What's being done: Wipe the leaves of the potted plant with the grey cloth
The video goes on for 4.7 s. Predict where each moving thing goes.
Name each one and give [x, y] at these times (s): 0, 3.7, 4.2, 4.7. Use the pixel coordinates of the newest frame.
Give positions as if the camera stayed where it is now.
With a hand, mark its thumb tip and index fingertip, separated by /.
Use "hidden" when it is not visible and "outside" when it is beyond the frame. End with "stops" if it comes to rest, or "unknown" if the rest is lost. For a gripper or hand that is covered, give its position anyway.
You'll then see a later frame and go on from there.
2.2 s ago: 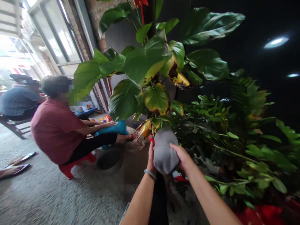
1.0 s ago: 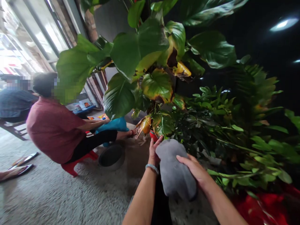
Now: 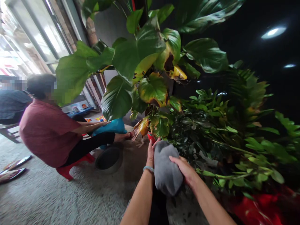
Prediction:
grey cloth: [167, 167] [196, 168] [214, 158] [223, 148]
left hand: [153, 138]/[161, 138] [185, 152]/[183, 149] [187, 152]/[183, 149] [201, 146]/[203, 150]
right hand: [168, 155]/[169, 154] [198, 156]/[197, 157] [220, 154]/[217, 155] [229, 148]/[227, 149]

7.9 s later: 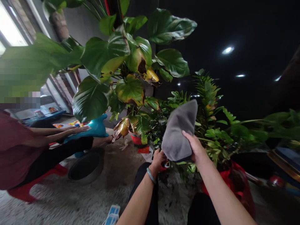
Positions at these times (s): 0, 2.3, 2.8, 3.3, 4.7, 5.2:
grey cloth: [180, 133] [159, 158] [160, 155] [161, 149] [165, 169] [164, 135]
left hand: [166, 147]/[165, 149] [153, 144]/[153, 144] [153, 144]/[154, 145] unknown
right hand: [181, 132]/[181, 131] [160, 144]/[159, 143] [162, 144]/[160, 141] [164, 142]/[163, 139] [168, 161]/[166, 160] [167, 128]/[166, 125]

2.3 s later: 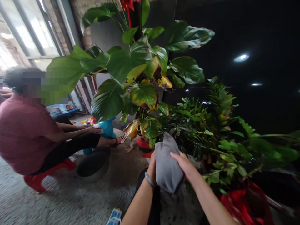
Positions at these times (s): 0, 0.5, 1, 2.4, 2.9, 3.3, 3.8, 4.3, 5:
grey cloth: [168, 165] [169, 161] [171, 156] [174, 177] [175, 141] [167, 162] [167, 174] [160, 169] [169, 136]
right hand: [170, 150]/[169, 148] [172, 150]/[170, 147] [174, 148]/[173, 145] [177, 169]/[175, 168] [179, 134]/[178, 131] [170, 147]/[168, 142] [166, 157]/[165, 154] [163, 161]/[163, 161] [175, 131]/[173, 130]

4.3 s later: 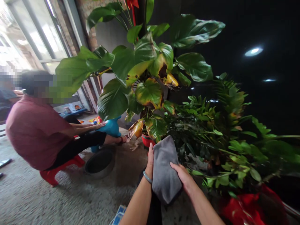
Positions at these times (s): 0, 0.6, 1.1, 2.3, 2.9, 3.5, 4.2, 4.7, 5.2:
grey cloth: [166, 169] [175, 136] [174, 131] [176, 168] [181, 145] [184, 175] [184, 186] [197, 142] [203, 171]
left hand: [153, 141]/[162, 142] [157, 144]/[162, 145] [156, 143]/[164, 145] [175, 166]/[172, 158] [180, 141]/[180, 138] [188, 164]/[185, 159] [180, 183]/[181, 176] [194, 138]/[192, 131] [200, 165]/[199, 156]
right hand: [169, 161]/[168, 161] [182, 131]/[179, 129] [178, 131]/[178, 128] [186, 154]/[188, 151] [188, 154]/[189, 161] [192, 161]/[191, 161] [195, 162]/[193, 162] [207, 148]/[209, 151] unknown

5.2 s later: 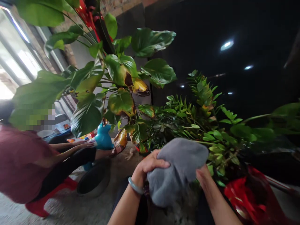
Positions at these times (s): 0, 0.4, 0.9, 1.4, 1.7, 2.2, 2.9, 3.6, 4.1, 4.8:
grey cloth: [175, 169] [174, 168] [175, 165] [174, 154] [172, 152] [174, 160] [172, 137] [170, 174] [165, 171] [161, 166]
left hand: [170, 163]/[174, 154] [175, 163]/[175, 158] [174, 160]/[176, 152] [176, 149]/[175, 147] [171, 148]/[172, 144] [173, 154]/[174, 150] [171, 141]/[171, 138] [173, 166]/[171, 162] [169, 162]/[166, 159] [159, 160]/[160, 155]

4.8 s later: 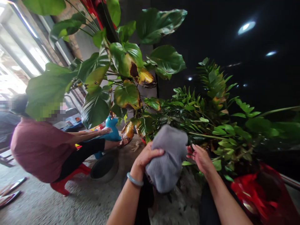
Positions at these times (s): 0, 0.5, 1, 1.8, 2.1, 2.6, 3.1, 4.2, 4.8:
grey cloth: [167, 157] [168, 162] [164, 165] [155, 132] [152, 146] [150, 153] [149, 154] [149, 154] [147, 150]
left hand: [165, 152]/[166, 148] [167, 156]/[167, 152] [163, 156]/[164, 152] [156, 135]/[155, 134] [149, 141]/[151, 137] [148, 147]/[150, 144] [146, 145]/[147, 142] [146, 146]/[147, 145] [144, 144]/[146, 143]
right hand: [189, 144]/[189, 147] [189, 145]/[189, 146] [188, 144]/[188, 145] [187, 144]/[188, 145] [187, 144]/[188, 146] [187, 145]/[187, 146] [185, 145]/[187, 146] [184, 146]/[188, 148] [183, 147]/[186, 148]

